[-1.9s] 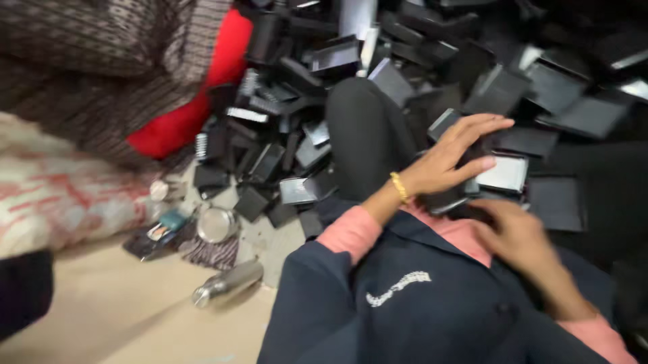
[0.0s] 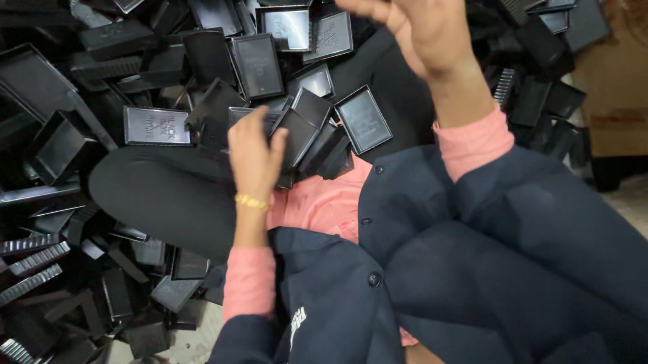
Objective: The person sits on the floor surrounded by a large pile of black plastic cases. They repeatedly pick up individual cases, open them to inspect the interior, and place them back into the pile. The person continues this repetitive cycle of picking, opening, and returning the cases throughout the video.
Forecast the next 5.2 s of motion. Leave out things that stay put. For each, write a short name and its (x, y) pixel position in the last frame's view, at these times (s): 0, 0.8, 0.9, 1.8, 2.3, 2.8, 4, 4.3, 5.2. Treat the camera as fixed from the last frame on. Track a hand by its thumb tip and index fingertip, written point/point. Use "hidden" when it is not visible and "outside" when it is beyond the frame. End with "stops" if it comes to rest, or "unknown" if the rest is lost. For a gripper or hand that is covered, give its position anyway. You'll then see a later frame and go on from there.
black plastic case tray: (302, 126) (293, 118) (285, 116) (280, 140) (294, 133) hidden hidden hidden hidden
black ribbed case lid: hidden (322, 135) (315, 135) (294, 133) (298, 149) hidden hidden hidden hidden
black plastic case tray: hidden hidden hidden hidden hidden hidden (268, 105) (275, 115) (271, 141)
black ribbed case lid: hidden hidden hidden hidden hidden hidden (305, 97) (315, 87) (276, 155)
left hand: (276, 130)/(265, 114) (296, 111)/(276, 80) (274, 103)/(269, 84) (251, 120)/(265, 90) (274, 123)/(260, 138) (179, 88)/(157, 72) (278, 96)/(241, 66) (249, 92)/(244, 77) (242, 127)/(235, 148)
right hand: (364, 4)/(345, 0) (333, 128)/(330, 111) (324, 140)/(324, 131) (310, 165)/(301, 114) (322, 159)/(319, 135) unknown

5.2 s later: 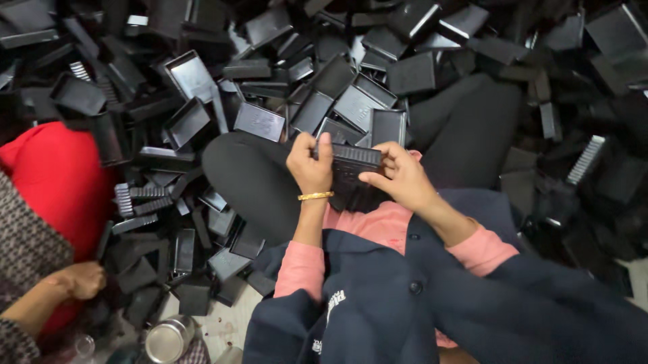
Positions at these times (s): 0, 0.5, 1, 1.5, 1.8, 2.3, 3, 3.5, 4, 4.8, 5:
black ribbed case half: (248, 69) (248, 69) (262, 67) (279, 143) (346, 151) (358, 123) (349, 132) hidden hidden hidden hidden
black plastic case tray: hidden hidden hidden (333, 79) (365, 130) (367, 120) (352, 126) hidden hidden hidden hidden
black ribbed case half: hidden hidden hidden hidden hidden hidden hidden hidden (269, 133) (367, 153) (357, 148)
black plastic case tray: hidden hidden hidden hidden hidden hidden hidden (310, 112) (316, 103) (386, 143) (385, 134)
left hand: (327, 135)/(316, 151) (274, 93)/(270, 73) (264, 81)/(253, 68) (252, 135)/(263, 115) (320, 126)/(338, 113) (338, 105)/(352, 93) (314, 112)/(312, 124) (254, 116)/(244, 114) (243, 134)/(234, 117) (345, 130)/(365, 121) (328, 129)/(350, 117)
right hand: (368, 176)/(369, 158) (373, 27)/(374, 21) (364, 89)/(361, 84) (347, 108)/(344, 88) (363, 154)/(370, 114) (368, 156)/(373, 115) (361, 148)/(371, 128) (405, 85)/(399, 80) (310, 111)/(333, 99) (383, 177)/(399, 136) (383, 172)/(394, 130)

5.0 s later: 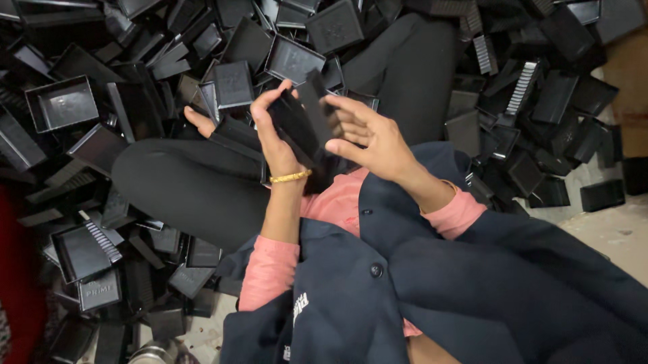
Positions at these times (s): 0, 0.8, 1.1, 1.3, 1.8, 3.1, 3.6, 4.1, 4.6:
black ribbed case half: (294, 126) (286, 143) hidden hidden hidden hidden hidden hidden hidden
black plastic case tray: (317, 108) (285, 135) hidden hidden hidden hidden hidden hidden hidden
black ribbed case half: (233, 84) (233, 84) (233, 84) (234, 73) (219, 138) (283, 145) hidden hidden hidden
black plastic case tray: (295, 61) (295, 61) (295, 61) (295, 61) (291, 79) (284, 136) hidden hidden hidden
black ribbed case half: hidden hidden hidden hidden hidden (288, 121) (288, 121) (259, 115) (300, 141)
black plastic case tray: hidden hidden hidden hidden hidden (316, 78) (316, 78) (310, 82) (309, 112)
left hand: (254, 112)/(278, 91) (232, 117)/(240, 134) (221, 82)/(206, 76) (253, 83)/(220, 48) (177, 124)/(193, 106) (234, 117)/(247, 131) (254, 93)/(252, 87) (235, 115)/(229, 103) (256, 102)/(277, 88)
right hand: (327, 149)/(329, 98) (307, 155)/(314, 134) unknown

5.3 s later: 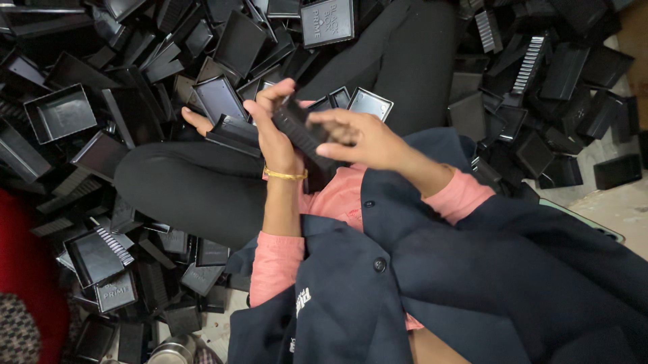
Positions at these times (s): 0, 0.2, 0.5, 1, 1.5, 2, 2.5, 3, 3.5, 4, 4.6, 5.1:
black ribbed case half: (302, 131) (298, 132) (282, 129) hidden hidden hidden hidden hidden hidden hidden hidden hidden
black plastic case tray: (307, 125) (297, 121) (283, 120) hidden hidden hidden hidden hidden hidden hidden hidden hidden
black plastic case tray: (239, 43) (239, 43) (239, 43) (245, 34) (260, 117) (271, 114) (285, 111) hidden hidden hidden hidden hidden
black embossed case lid: (327, 21) (327, 21) (327, 21) (321, 24) (290, 104) (283, 106) (288, 125) hidden hidden hidden hidden hidden
black ribbed case half: (61, 113) (61, 113) (61, 113) (61, 113) (61, 113) (61, 113) (61, 113) (61, 113) (227, 107) (267, 126) (286, 134) hidden
black plastic case tray: hidden hidden hidden hidden hidden hidden hidden hidden hidden (307, 130) (286, 122) hidden
left hand: (244, 102)/(283, 90) (239, 108)/(268, 119) (224, 114)/(254, 118) (280, 55)/(267, 48) (215, 98)/(243, 69) (237, 101)/(253, 66) (246, 99)/(241, 120) (111, 102)/(102, 109) (202, 121)/(182, 96) (236, 112)/(251, 80) (251, 107)/(254, 120) (252, 116)/(239, 105)
right hand: (323, 153)/(312, 120) (324, 150)/(324, 126) (308, 139)/(311, 115) (334, 51)/(327, 23) (313, 137)/(318, 86) (301, 145)/(300, 104) (314, 134)/(314, 109) (286, 3)/(283, 7) (276, 89)/(266, 75) (314, 147)/(303, 97) (307, 149)/(299, 126) outside

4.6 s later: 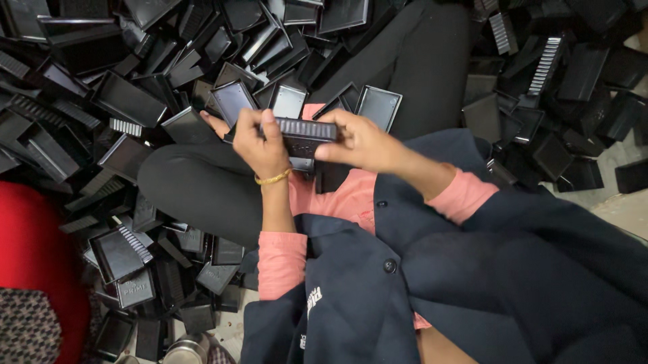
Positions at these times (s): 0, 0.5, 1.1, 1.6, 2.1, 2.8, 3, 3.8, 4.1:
black plastic case tray: (289, 140) (289, 140) (257, 116) (245, 70) (267, 66) (256, 45) hidden hidden hidden
black ribbed case lid: hidden hidden outside outside (292, 92) (278, 86) hidden hidden hidden
left hand: (267, 110)/(270, 123) (267, 118)/(255, 109) (247, 116)/(241, 98) (207, 99)/(238, 59) (243, 91)/(269, 61) (246, 96)/(250, 94) (272, 64)/(266, 53) (280, 79)/(286, 41) (286, 85)/(280, 49)
right hand: (320, 150)/(313, 128) outside (336, 33)/outside (348, 30)/outside (309, 131)/(302, 84) (304, 84)/(310, 62) outside (327, 100)/(328, 52) (315, 113)/(313, 67)

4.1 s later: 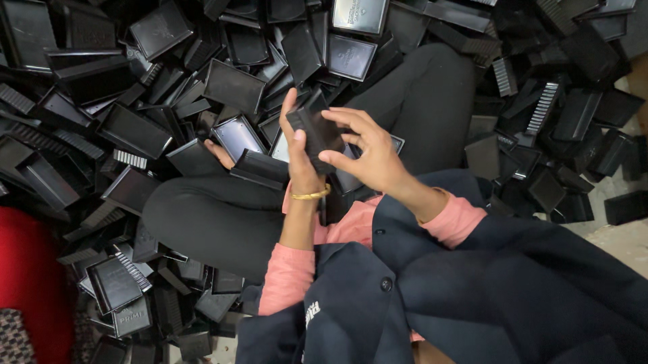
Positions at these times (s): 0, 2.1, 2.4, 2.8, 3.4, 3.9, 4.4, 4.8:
black plastic case tray: hidden (295, 138) (320, 126) (331, 124) (338, 137) (313, 153) hidden hidden
black ribbed case lid: hidden outside (436, 100) (378, 112) (350, 131) (314, 165) hidden hidden
black plastic case tray: hidden hidden hidden hidden (354, 90) (354, 90) (347, 94) (301, 114)
left hand: (297, 131)/(291, 91) (263, 126)/(277, 104) (271, 105)/(304, 77) (291, 103)/(316, 73) (305, 115)/(321, 79) (286, 144)/(277, 157) (364, 125)/(357, 120) (271, 116)/(265, 97)
right hand: (324, 158)/(325, 114) (476, 11)/outside (432, 126)/(458, 102) (371, 165)/(402, 105) (351, 179)/(360, 123) (336, 177)/(338, 155) unknown

